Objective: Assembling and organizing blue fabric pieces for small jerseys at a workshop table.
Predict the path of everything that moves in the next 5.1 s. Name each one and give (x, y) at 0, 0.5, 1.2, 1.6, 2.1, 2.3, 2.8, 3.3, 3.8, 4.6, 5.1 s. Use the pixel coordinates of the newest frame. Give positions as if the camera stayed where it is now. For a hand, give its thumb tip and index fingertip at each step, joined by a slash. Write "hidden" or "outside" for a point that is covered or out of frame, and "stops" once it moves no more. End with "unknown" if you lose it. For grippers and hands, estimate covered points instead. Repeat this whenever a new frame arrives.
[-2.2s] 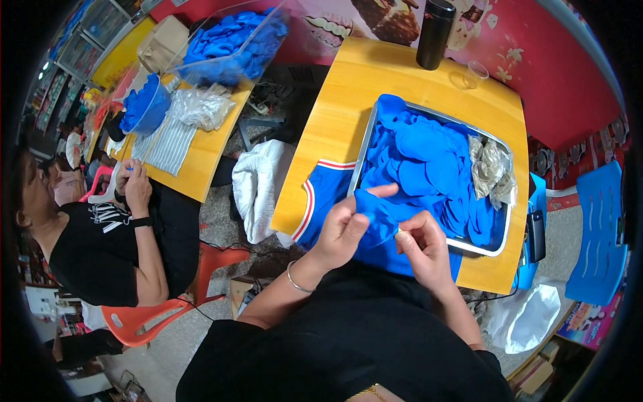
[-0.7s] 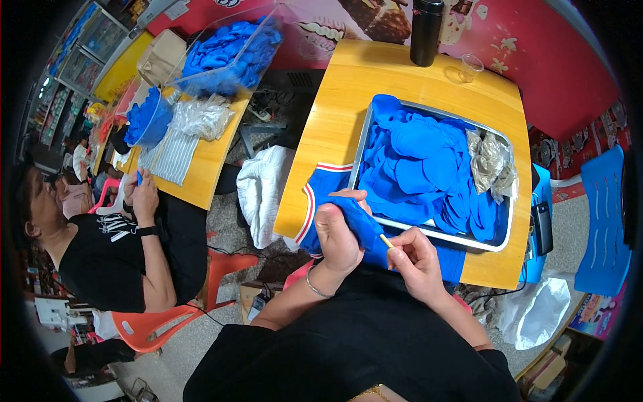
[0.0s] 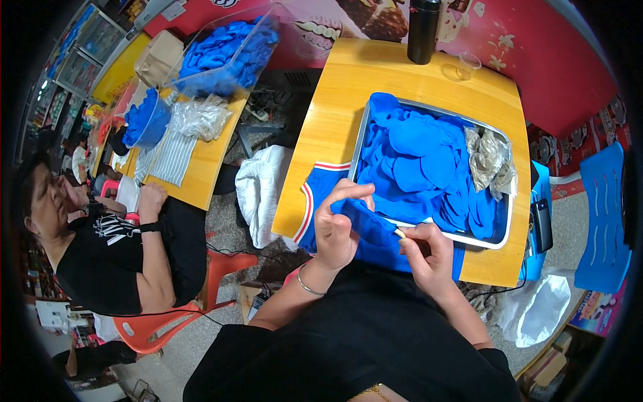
small blue fabric pouch: (370, 225) (368, 229) (364, 241) (368, 246) (371, 243) (370, 242) (374, 238) (381, 230) (375, 237) (375, 229) (374, 241)
thin wooden stick: (400, 234) (388, 241) (392, 234) (388, 253) (390, 240) (391, 241) (392, 239) (403, 230) stops
left hand: (336, 210)/(376, 194) (352, 212)/(373, 191) (363, 231)/(377, 213) (368, 226)/(389, 215) (371, 219)/(390, 207) (373, 215)/(394, 207) (368, 203)/(385, 198) (378, 204)/(387, 191) (381, 211)/(385, 204) (371, 210)/(377, 192) (381, 221)/(389, 217)
right hand: (404, 238)/(404, 231) (393, 248)/(391, 243) (401, 242)/(401, 235) (394, 252)/(391, 249) (396, 245)/(392, 239) (396, 243)/(390, 239) (399, 238)/(395, 232) (403, 231)/(403, 225) (402, 237)/(402, 229) stops

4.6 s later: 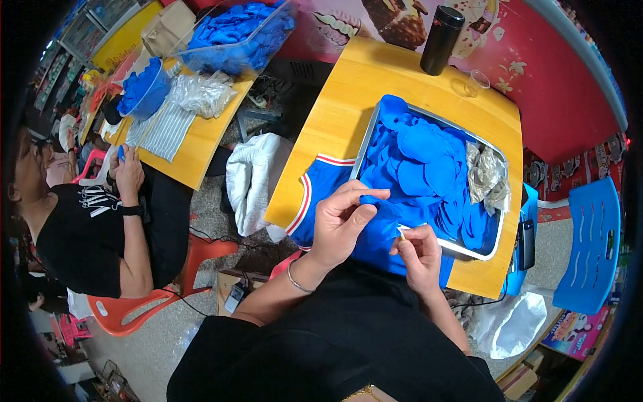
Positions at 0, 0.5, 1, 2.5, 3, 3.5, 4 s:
small blue fabric pouch: (382, 226) (378, 238) (376, 234) (382, 218) (398, 239) (411, 220) (401, 237)
thin wooden stick: (402, 233) (400, 235) (400, 232) (402, 237) (404, 259) (478, 226) (458, 206)
left hand: (380, 206)/(387, 189) (388, 218)/(395, 216) (385, 214)/(387, 220) (384, 200)/(394, 189) (403, 226)/(414, 219) (407, 216)/(417, 205) (408, 223)/(407, 217)
right hand: (405, 240)/(404, 234) (405, 239)/(404, 231) (404, 236)/(404, 232) (404, 240)/(401, 233) (409, 255)/(407, 252) (440, 247)/(452, 239) (417, 227)/(424, 215)

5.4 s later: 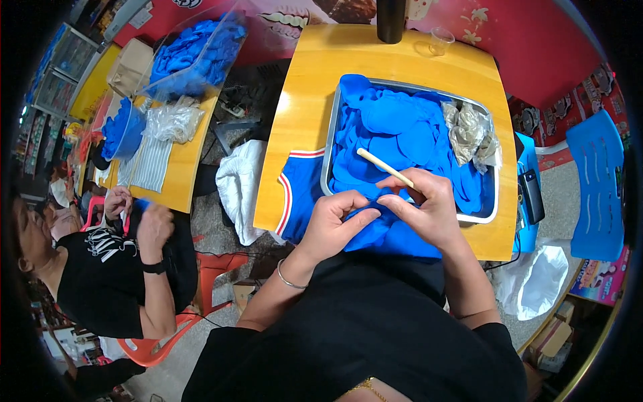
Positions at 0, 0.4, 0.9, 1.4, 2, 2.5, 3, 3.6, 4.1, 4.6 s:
small blue fabric pouch: (372, 219) (374, 218) (342, 191) (322, 185) (349, 203) (353, 204) (350, 220) (334, 218) (340, 204) (371, 188)
thin wooden stick: (390, 170) (394, 175) (410, 202) (391, 210) (389, 213) (389, 209) (388, 216) (397, 203) (390, 201) (403, 177)
left hand: (377, 211)/(371, 214) (380, 208)/(372, 203) (342, 164)/(344, 165) (317, 158)/(328, 155) (351, 179)/(363, 170) (356, 185)/(370, 181) (363, 195)/(353, 215) (353, 184)/(365, 157) (345, 168)/(365, 161) (352, 166)/(362, 164)
right hand: (384, 198)/(387, 182) (390, 194)/(388, 187) (434, 214)/(418, 200) (413, 222)/(405, 208) (395, 218)/(389, 205) (392, 214)/(391, 208) (386, 222)/(386, 219) (393, 207)/(396, 200) (395, 207)/(394, 201) (386, 211)/(395, 196)

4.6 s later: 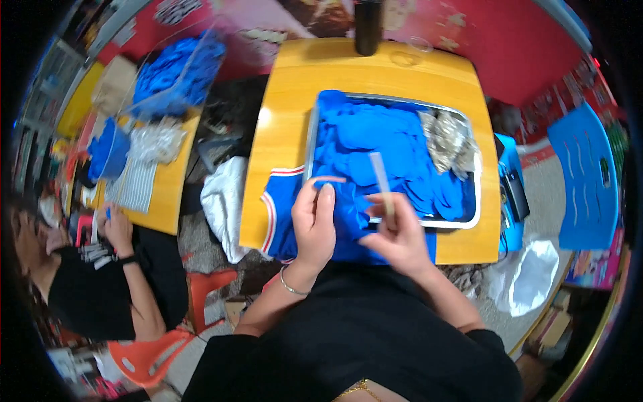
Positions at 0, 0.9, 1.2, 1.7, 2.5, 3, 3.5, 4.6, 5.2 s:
small blue fabric pouch: (349, 209) (373, 284) (382, 195) (382, 195) hidden hidden hidden hidden hidden
thin wooden stick: (384, 191) (443, 196) stops
small plastic bag of beige filling: hidden (443, 153) (441, 150) (448, 141) (386, 189) (379, 189) (377, 188) (356, 188) (355, 189)
left hand: (332, 184)/(342, 181) (337, 274)/(367, 267) (334, 235)/(348, 212) (369, 206)/(362, 173) (371, 189)/(379, 173) (360, 189)/(366, 172) (355, 186)/(361, 171) (354, 196)/(349, 169) (352, 197)/(350, 171)
right hand: (368, 226)/(376, 210) (452, 156)/(451, 142) (449, 140)/(446, 133) (469, 126)/(463, 127) (404, 174)/(397, 163) (405, 172)/(393, 162) (402, 170)/(391, 162) (386, 188)/(382, 164) (383, 193)/(380, 164)

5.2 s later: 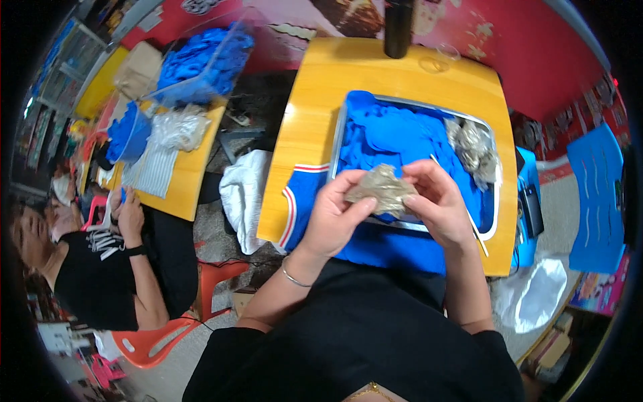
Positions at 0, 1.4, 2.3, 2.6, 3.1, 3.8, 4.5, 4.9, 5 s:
small plastic bag of beige filling: (382, 191) (392, 205) (391, 198) (379, 202) (378, 207) stops
left hand: (378, 199)/(379, 173) (385, 186)/(378, 177) (387, 183)/(383, 181) (371, 175)/(374, 179) (354, 172)/(367, 181) stops
right hand: (410, 198)/(409, 169) (413, 190)/(403, 181) (385, 219)/(390, 185) (404, 201)/(396, 184) (404, 202)/(402, 172) (406, 205)/(408, 174) stops

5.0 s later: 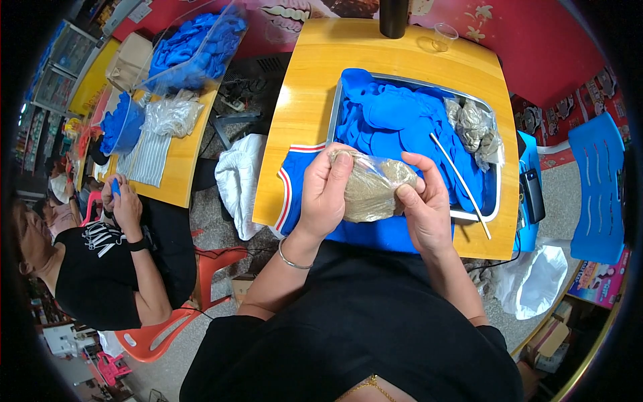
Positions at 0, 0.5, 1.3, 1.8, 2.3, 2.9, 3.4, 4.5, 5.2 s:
small blue fabric pouch: hidden hidden (391, 187) (391, 187) (394, 186) (378, 189) (384, 185) (388, 180) (387, 180)
small plastic bag of beige filling: (375, 187) (389, 186) (374, 232) (397, 231) (389, 234) (384, 228) (393, 218) (401, 207) (400, 205)
left hand: (344, 150)/(362, 158) (374, 169)/(386, 162) (377, 228)/(372, 204) (379, 206)/(373, 192) (379, 197)/(379, 192) (374, 208)/(375, 203) (376, 205)/(376, 200) (387, 214)/(382, 197) (383, 202)/(380, 195)
right hand: (402, 183)/(406, 153) (411, 173)/(414, 149) (379, 253)/(383, 205) (397, 241)/(400, 224) (398, 237)/(397, 220) (388, 231)/(390, 201) (397, 217)/(397, 200) (401, 209)/(401, 191) (392, 208)/(402, 189)

